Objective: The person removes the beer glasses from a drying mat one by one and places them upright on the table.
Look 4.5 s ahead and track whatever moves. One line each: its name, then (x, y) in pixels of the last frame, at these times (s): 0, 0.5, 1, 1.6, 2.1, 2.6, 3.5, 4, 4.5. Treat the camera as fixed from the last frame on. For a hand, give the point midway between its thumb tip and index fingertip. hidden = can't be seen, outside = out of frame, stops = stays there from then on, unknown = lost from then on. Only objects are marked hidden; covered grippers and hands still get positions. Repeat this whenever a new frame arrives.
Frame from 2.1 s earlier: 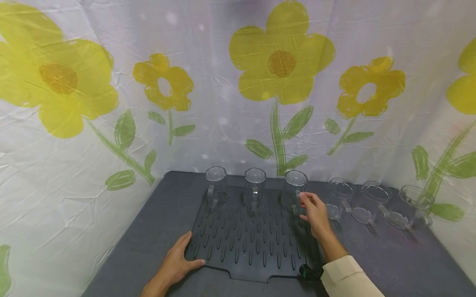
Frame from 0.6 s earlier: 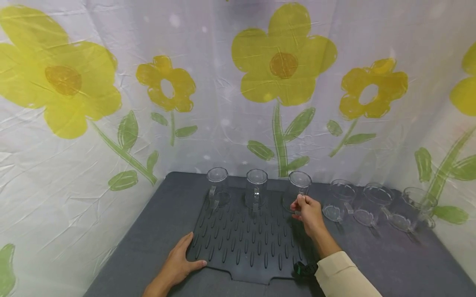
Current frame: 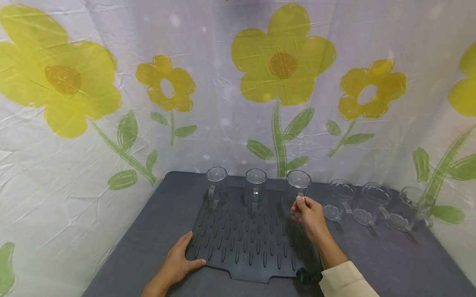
clear beer glass with handle: (295, 191) (295, 193) (298, 198) (303, 202) (305, 205) (309, 201) (317, 202) (314, 203) (309, 206)
right hand: (291, 201) (292, 205) (295, 213) (299, 220) (303, 225) (309, 220) (305, 221) (296, 227) (287, 231)

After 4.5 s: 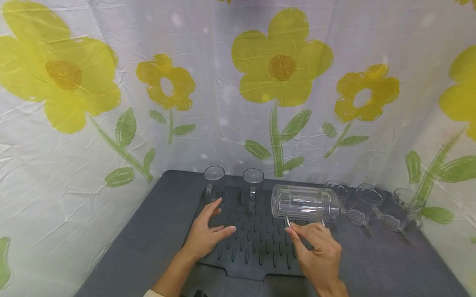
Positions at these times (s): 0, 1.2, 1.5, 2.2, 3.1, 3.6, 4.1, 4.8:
clear beer glass with handle: (305, 204) (293, 208) (291, 207) (287, 205) (284, 205) (278, 206) (277, 207) (288, 206)
left hand: (224, 211) (265, 201) (265, 200) (260, 200) (261, 211) (263, 216) (264, 216) (257, 213)
right hand: (284, 228) (273, 235) (275, 232) (293, 231) (294, 223) (284, 222) (280, 224) (291, 225)

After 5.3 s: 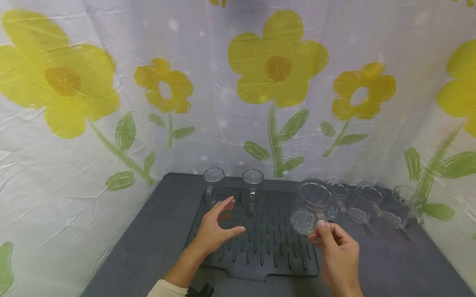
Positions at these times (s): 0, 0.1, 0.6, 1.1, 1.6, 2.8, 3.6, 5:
clear beer glass with handle: (310, 207) (315, 208) (328, 212) (343, 219) (351, 231) (349, 236) stops
left hand: (235, 211) (230, 211) (214, 217) (201, 222) (193, 229) (191, 244) stops
right hand: (312, 225) (316, 226) (330, 231) (344, 237) (352, 248) (350, 253) (360, 252) (318, 216)

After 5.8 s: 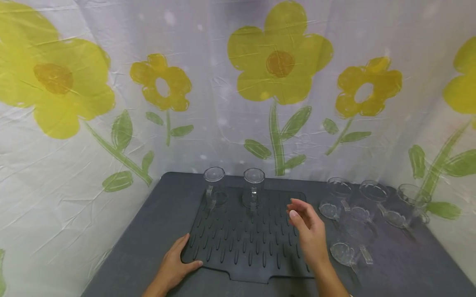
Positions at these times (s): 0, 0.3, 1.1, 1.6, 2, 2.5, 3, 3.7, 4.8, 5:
clear beer glass with handle: (254, 190) (254, 190) (254, 190) (254, 190) (254, 190) (253, 189) (254, 190) (259, 191) (281, 203) (284, 205)
right hand: (288, 205) (276, 198) (262, 193) (254, 191) (250, 192) (246, 196) (247, 198) (251, 203) (272, 223) (278, 227)

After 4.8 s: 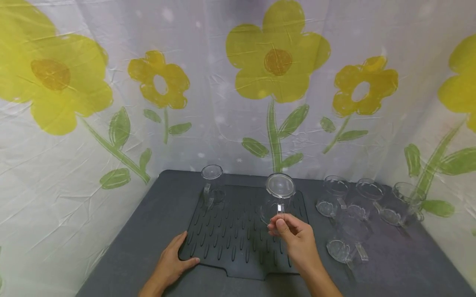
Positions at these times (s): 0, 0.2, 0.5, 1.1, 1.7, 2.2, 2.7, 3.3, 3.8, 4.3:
clear beer glass with handle: (277, 200) (281, 202) (284, 204) (286, 205) (292, 208) (293, 210) (287, 214) (282, 217) (280, 216) (283, 214)
right hand: (269, 219) (274, 223) (282, 221) (285, 227) (284, 233) (281, 237) (274, 242) (270, 245) (306, 234) (295, 239)

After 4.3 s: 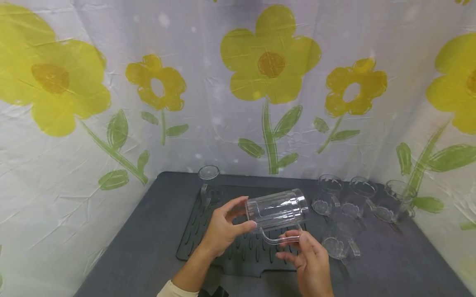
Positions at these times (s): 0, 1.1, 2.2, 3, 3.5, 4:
clear beer glass with handle: (277, 210) (269, 212) (272, 212) (301, 202) (333, 202) (372, 200)
left hand: (248, 210) (253, 219) (255, 221) (224, 215) (202, 220) (190, 224)
right hand: (288, 234) (279, 229) (270, 237) (303, 228) (342, 230) (384, 228)

